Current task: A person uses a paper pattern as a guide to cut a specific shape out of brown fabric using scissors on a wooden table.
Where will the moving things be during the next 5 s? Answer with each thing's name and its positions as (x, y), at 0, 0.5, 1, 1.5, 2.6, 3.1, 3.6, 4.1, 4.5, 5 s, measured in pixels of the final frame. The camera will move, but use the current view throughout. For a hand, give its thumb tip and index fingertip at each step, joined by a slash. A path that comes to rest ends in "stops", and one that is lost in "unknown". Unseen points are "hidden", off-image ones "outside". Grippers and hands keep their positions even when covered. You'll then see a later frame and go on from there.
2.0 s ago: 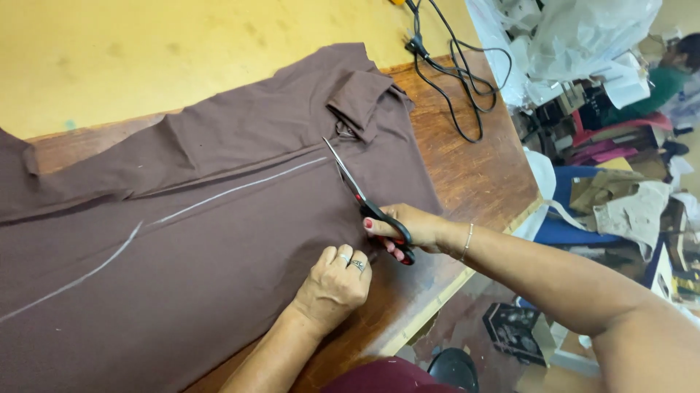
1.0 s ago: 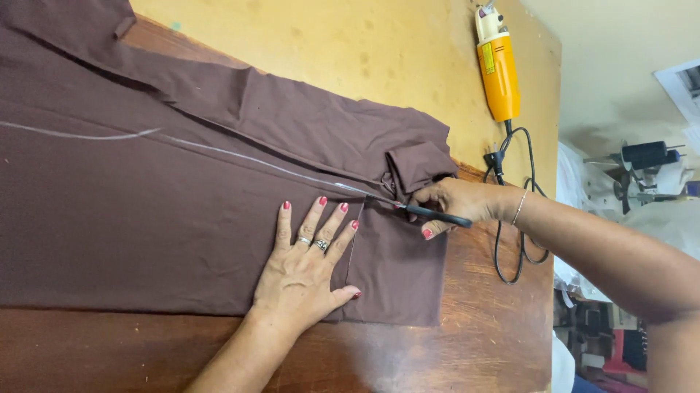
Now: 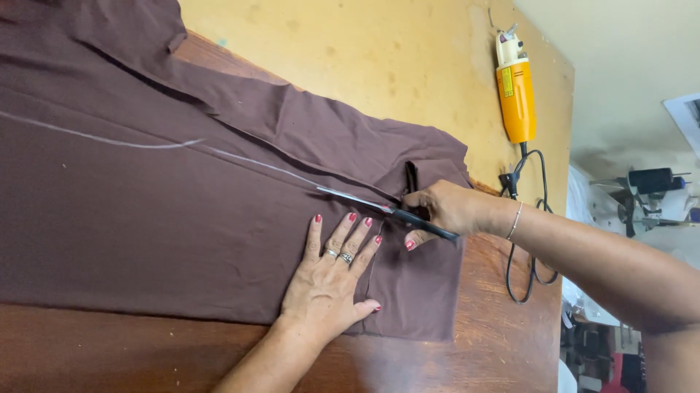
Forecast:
scissors with black and red handles: (394, 213) (373, 202) (330, 187) (293, 176) (267, 136) (250, 157) (209, 165) (150, 150) (97, 136) (49, 115)
chalk-marked brown fabric panel: (164, 229) (141, 222) (139, 230) (144, 227) (99, 215) (101, 217) (105, 221) (112, 227) (117, 230) (120, 229)
left hand: (380, 307)/(380, 237) (379, 306)/(377, 237) (377, 307)/(373, 236) (381, 315)/(371, 239) (177, 274)/(80, 180) (178, 273)/(79, 178) (181, 274)/(75, 179) (181, 275)/(79, 182) (183, 272)/(85, 183) (183, 271)/(85, 184)
right hand: (406, 246)/(414, 227) (388, 237)/(396, 218) (340, 225)/(346, 203) (302, 213)/(332, 186) (290, 172)/(285, 133) (259, 200)/(277, 162) (217, 214)/(249, 184) (159, 206)/(197, 172) (94, 195)/(144, 170) (53, 177)/(111, 149)

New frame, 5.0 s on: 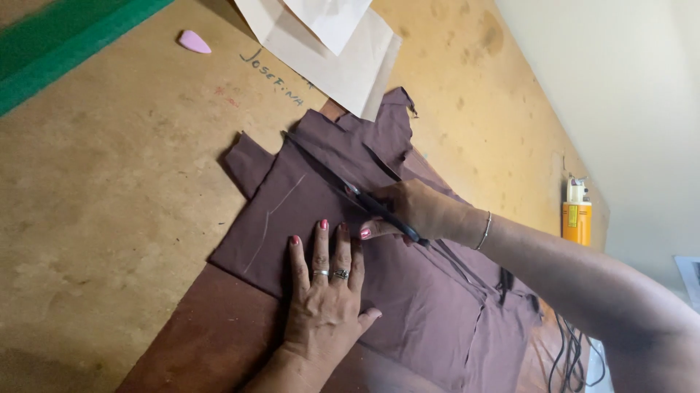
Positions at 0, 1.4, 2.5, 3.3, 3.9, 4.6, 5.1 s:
scissors with black and red handles: (361, 195) (374, 238) (403, 250) (371, 245) (356, 232) outside outside
chalk-marked brown fabric panel: (355, 273) (340, 285) (342, 289) (343, 292) (343, 297) (379, 311) (375, 292)
left hand: (380, 313)/(358, 240) (351, 313)/(312, 234) (353, 314)/(314, 235) (354, 315)/(315, 235) (354, 316)/(317, 236) (238, 343)/(238, 332) (230, 301)/(223, 309)
right hand: (361, 237)/(380, 222) (379, 282)/(374, 235) (404, 294)/(416, 259) (372, 293)/(363, 236) (359, 276)/(369, 242) outside outside

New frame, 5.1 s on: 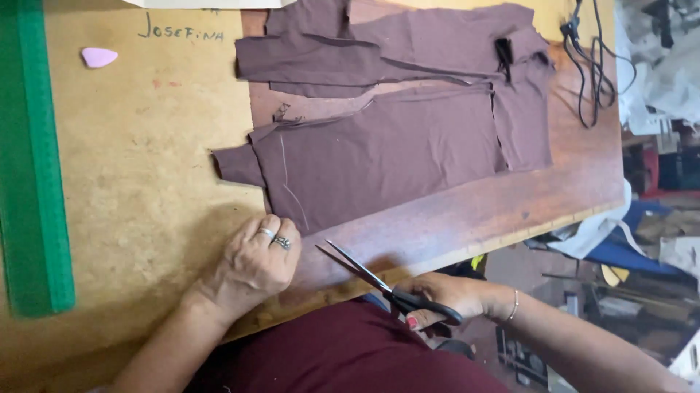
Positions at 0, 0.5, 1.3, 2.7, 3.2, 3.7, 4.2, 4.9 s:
scissors with black and red handles: (392, 293) (331, 273) (333, 254) (335, 244) (286, 232) (280, 225) (273, 198) (273, 175)
chalk-marked brown fabric panel: (377, 153) (385, 157) (387, 152) (384, 144) (383, 145) (384, 150) (387, 146) (391, 150)
small brown fabric scrap: hidden hidden hidden (236, 166) (236, 148) (232, 147) (237, 146) (243, 149)
left hand: (286, 224)/(287, 231) (291, 220)/(290, 224) (289, 215)/(290, 221) (223, 193)/(225, 186) (249, 166)/(260, 185) (249, 169)/(258, 185) (251, 173)/(260, 184) (263, 182)/(259, 195)
right hand: (404, 328)/(413, 317) (339, 313)/(330, 317) (338, 298)/(348, 295) (348, 297)/(362, 287) (282, 268)/(299, 284) (283, 264)/(301, 275) (280, 244)/(298, 260) (280, 219)/(298, 234)

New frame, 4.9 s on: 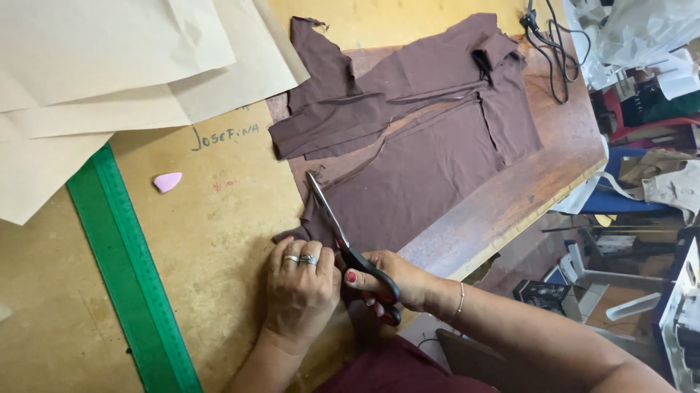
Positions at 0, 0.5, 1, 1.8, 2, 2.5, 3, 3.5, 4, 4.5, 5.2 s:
scissors with black and red handles: (347, 249) (511, 248) (557, 144) (554, 136) (553, 134) stops
chalk-marked brown fabric panel: (407, 177) (404, 188) (404, 188) (409, 169) (400, 196) (361, 231) (392, 327) (576, 364) (506, 241) (544, 135) (404, 208)
small brown fabric scrap: (304, 226) (273, 233) (246, 136) hidden hidden hidden hidden hidden hidden hidden hidden
left hand: (330, 251)/(327, 261) (253, 244)/(251, 236) (248, 145)/(238, 210) (365, 237)/(355, 243) (326, 257)/(314, 258) (282, 254)/(275, 249) (510, 291)/(511, 302) (610, 348)/(617, 310) (465, 241)/(451, 236) (575, 220)/(545, 252) (364, 371)/(361, 364)
right hand: (346, 275)/(358, 281) (497, 274)/(496, 246) (553, 166)/(565, 151) (438, 132)/(445, 123) (437, 156)/(440, 150) (439, 196)/(442, 170) (483, 294)/(496, 277) (664, 360)/(649, 340) (682, 171)/(678, 161) (682, 154)/outside (488, 290)/(490, 281)

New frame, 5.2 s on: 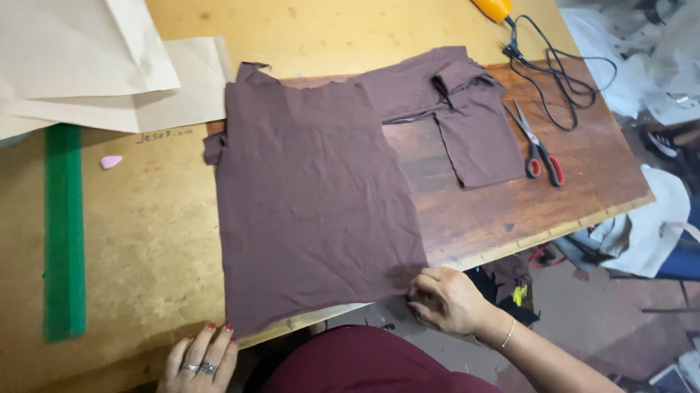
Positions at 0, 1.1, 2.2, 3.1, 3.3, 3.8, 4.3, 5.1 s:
chalk-marked brown fabric panel: (315, 202) (320, 203) (320, 203) (320, 203) (320, 203) (320, 203) (409, 227) (338, 255)
brown V-neck fabric panel: hidden outside outside outside outside (311, 206) (303, 193) (330, 263)
left hand: (232, 345)/(236, 340) outside outside outside/(227, 368) outside (247, 94)/(232, 72) (257, 107)/(246, 92) (223, 284)/(240, 284)
right hand: (411, 306)/(415, 296) (247, 332)/(248, 333) outside outside outside (399, 72)/(403, 54) (353, 108)/(365, 96) (432, 235)/(450, 235)

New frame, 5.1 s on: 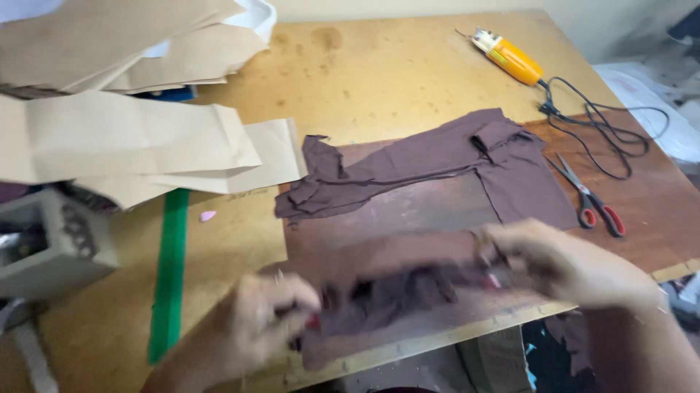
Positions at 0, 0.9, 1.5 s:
chalk-marked brown fabric panel: (394, 300) outside outside
brown V-neck fabric panel: (394, 300) outside outside
left hand: (297, 321)/(311, 323) outside outside
right hand: (486, 275)/(504, 276) outside outside

